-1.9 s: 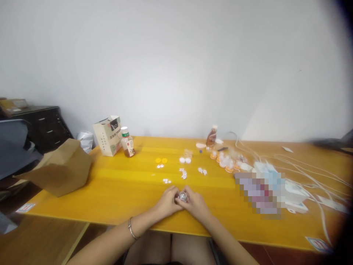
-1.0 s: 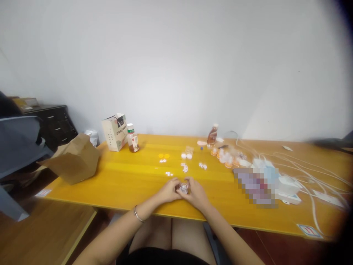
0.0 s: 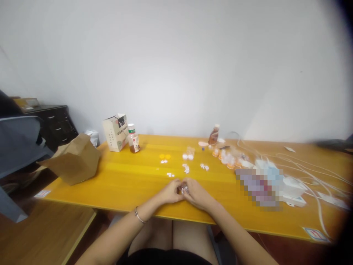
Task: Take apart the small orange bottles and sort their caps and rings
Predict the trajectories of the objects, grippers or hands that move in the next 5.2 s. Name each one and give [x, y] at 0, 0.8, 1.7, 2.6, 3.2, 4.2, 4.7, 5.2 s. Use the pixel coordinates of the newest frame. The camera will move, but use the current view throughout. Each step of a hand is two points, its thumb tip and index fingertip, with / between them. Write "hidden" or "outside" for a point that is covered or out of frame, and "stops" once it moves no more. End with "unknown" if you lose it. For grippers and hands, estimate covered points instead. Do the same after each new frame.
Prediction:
clear plastic cover: [184, 188] [200, 173] [199, 154] [196, 155] stops
small white ring: hidden [185, 189] [185, 189] [184, 187] [189, 177] [184, 169] [184, 170] [184, 172]
left hand: [187, 196]/[186, 192] [188, 198]/[185, 190] [189, 199]/[186, 190] [188, 197]/[184, 193] [187, 196]/[187, 191] [184, 171]/[185, 169] [183, 173]/[185, 170] [183, 174]/[184, 175]
right hand: [184, 190]/[182, 185] [193, 176]/[194, 173] [197, 155]/[199, 153] [184, 189]/[184, 191] [187, 179]/[188, 180] [185, 172]/[183, 176] [185, 170]/[182, 169] [184, 172]/[182, 173]

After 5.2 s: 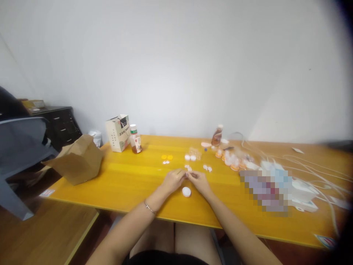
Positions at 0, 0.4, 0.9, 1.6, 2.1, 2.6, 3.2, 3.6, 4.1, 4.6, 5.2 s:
right hand: [186, 173]/[185, 175] [187, 174]/[183, 174] [187, 173]/[185, 175] [189, 172]/[187, 175] [187, 172]/[186, 173] [192, 169]/[191, 170] [192, 170]/[190, 169] [186, 175]/[185, 172] [188, 174]/[186, 173] [187, 173]/[186, 175] [188, 170]/[187, 173]

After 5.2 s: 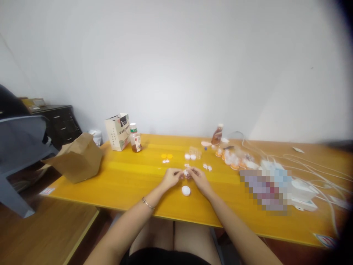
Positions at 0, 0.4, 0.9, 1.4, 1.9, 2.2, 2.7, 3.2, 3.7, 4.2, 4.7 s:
small white ring: [185, 173] [185, 172] [186, 172] [186, 172] [186, 172] [186, 172] [182, 168] [184, 169] [185, 171] [215, 168] [212, 170]
left hand: [183, 172]/[185, 177] [184, 172]/[185, 175] [184, 172]/[184, 176] [183, 173]/[183, 176] [184, 173]/[183, 176] [184, 173]/[183, 176] [181, 169]/[180, 172] [182, 170]/[181, 173] [184, 172]/[183, 175] [187, 177]/[187, 179] [185, 199]/[187, 186]
right hand: [188, 169]/[187, 172] [186, 171]/[186, 172] [187, 170]/[187, 173] [188, 170]/[188, 173] [188, 170]/[189, 174] [190, 168]/[191, 171] [193, 168]/[193, 168] [191, 168]/[190, 168] [185, 173]/[185, 173] [216, 167]/[217, 165] [214, 169]/[213, 168]

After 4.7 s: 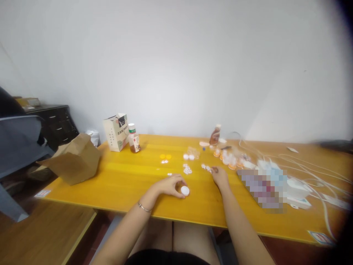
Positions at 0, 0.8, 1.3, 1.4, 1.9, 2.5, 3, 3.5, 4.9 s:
white round cap: [185, 191] [184, 187] [185, 188] [185, 187] [181, 169] [181, 155] stops
small white plastic insert: hidden hidden hidden hidden [182, 188] [184, 187] [183, 186] [183, 185] [171, 174]
left hand: [184, 199]/[186, 186] [184, 195]/[183, 186] [184, 193]/[184, 185] [184, 192]/[184, 186] [182, 172]/[180, 168] [182, 157]/[180, 156] [184, 187]/[183, 186] [184, 186]/[183, 186] [170, 173]/[172, 174]
right hand: [212, 169]/[211, 168] [184, 193]/[186, 187] [187, 192]/[186, 187] [187, 192]/[186, 187] [187, 192]/[185, 186] [187, 191]/[185, 187] [185, 190]/[184, 186] stops

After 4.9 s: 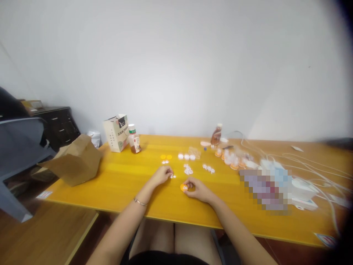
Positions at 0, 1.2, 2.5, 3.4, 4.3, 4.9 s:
left hand: [171, 173]/[172, 175] [186, 188]/[186, 188] [173, 174]/[172, 175] [184, 185]/[182, 184] [184, 184]/[182, 186] [184, 183]/[181, 183]

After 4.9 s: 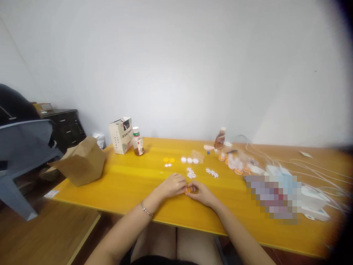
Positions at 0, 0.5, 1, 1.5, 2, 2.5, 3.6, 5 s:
orange round cap: [188, 190] [187, 190] [187, 188] [188, 184] [158, 159] stops
small white disc: hidden hidden hidden [186, 190] [186, 190] [186, 190] [185, 188] [163, 166]
small orange bottle with clear cover: [238, 172] [238, 172] [238, 172] [238, 172] [238, 172] [238, 172] [237, 168] [190, 188]
left hand: [186, 187]/[184, 187] [159, 172]/[159, 174] [167, 172]/[166, 173] [185, 186]/[185, 187] [158, 160]/[158, 161] [161, 159]/[162, 159] [185, 187]/[185, 187] [190, 196]/[186, 189]
right hand: [187, 193]/[188, 190] [187, 193]/[188, 189] [187, 191]/[188, 187] [187, 188]/[187, 181] [194, 177]/[193, 177] [208, 171]/[206, 171] [234, 168]/[236, 165] [188, 191]/[189, 187]

